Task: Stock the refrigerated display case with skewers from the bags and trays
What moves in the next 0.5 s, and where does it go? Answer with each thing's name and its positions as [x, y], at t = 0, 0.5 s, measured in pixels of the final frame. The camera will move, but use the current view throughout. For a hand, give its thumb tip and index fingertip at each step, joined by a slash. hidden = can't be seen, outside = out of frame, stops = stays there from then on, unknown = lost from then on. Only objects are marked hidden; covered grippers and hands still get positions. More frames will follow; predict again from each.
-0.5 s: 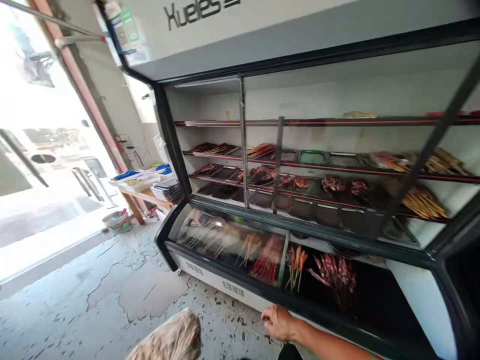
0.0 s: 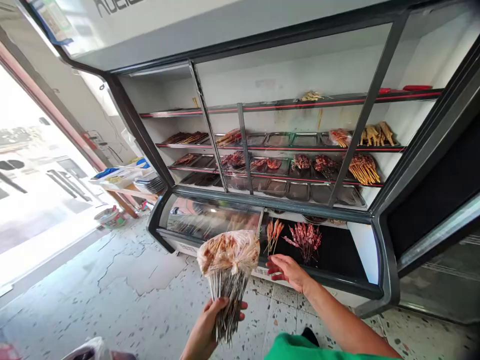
plastic bag of meat skewers: [228, 270] [278, 254]
left hand: [231, 296]/[233, 301] [289, 276]/[284, 282]
right hand: [269, 259]/[268, 263] [301, 245]/[298, 254]

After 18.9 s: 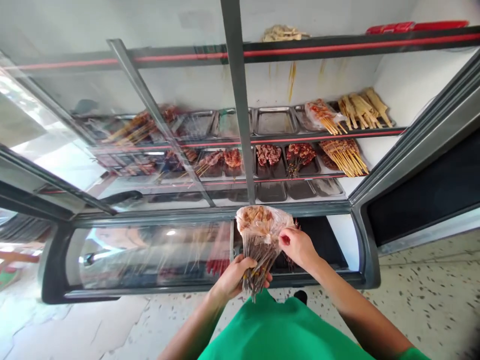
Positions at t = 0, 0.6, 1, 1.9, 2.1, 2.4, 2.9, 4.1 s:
plastic bag of meat skewers: [262, 238] [265, 237] [258, 238] [255, 245] [254, 245] [249, 245] [243, 239] [244, 245]
left hand: [258, 263]/[264, 268] [268, 261]/[272, 265] [265, 261]/[271, 265] [257, 267]/[264, 269] [258, 267]/[263, 271] [252, 267]/[258, 271] [247, 263]/[255, 266] [247, 266]/[251, 271]
right hand: [281, 237]/[279, 239] [274, 243]/[274, 244] [269, 230]/[268, 233] [268, 243]/[269, 242] [269, 240]/[269, 241] [263, 238]/[264, 238] [257, 230]/[258, 233] [255, 241]/[260, 240]

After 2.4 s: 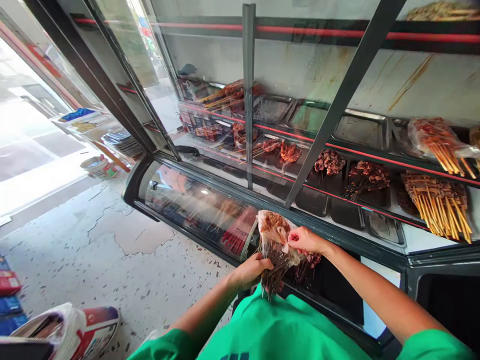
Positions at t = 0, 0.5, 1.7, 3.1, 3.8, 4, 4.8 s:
plastic bag of meat skewers: [275, 245] [271, 236] [270, 242] [332, 241] [331, 233] [328, 233] [329, 239]
left hand: [273, 269]/[277, 275] [270, 262]/[275, 269] [269, 265]/[269, 271] [332, 261]/[332, 266] [335, 252]/[334, 256] unknown
right hand: [289, 245]/[291, 246] [286, 234]/[286, 238] [280, 243]/[285, 245] [338, 242]/[345, 250] [335, 226]/[345, 232] [341, 219]/[350, 224] [350, 251]/[348, 249]

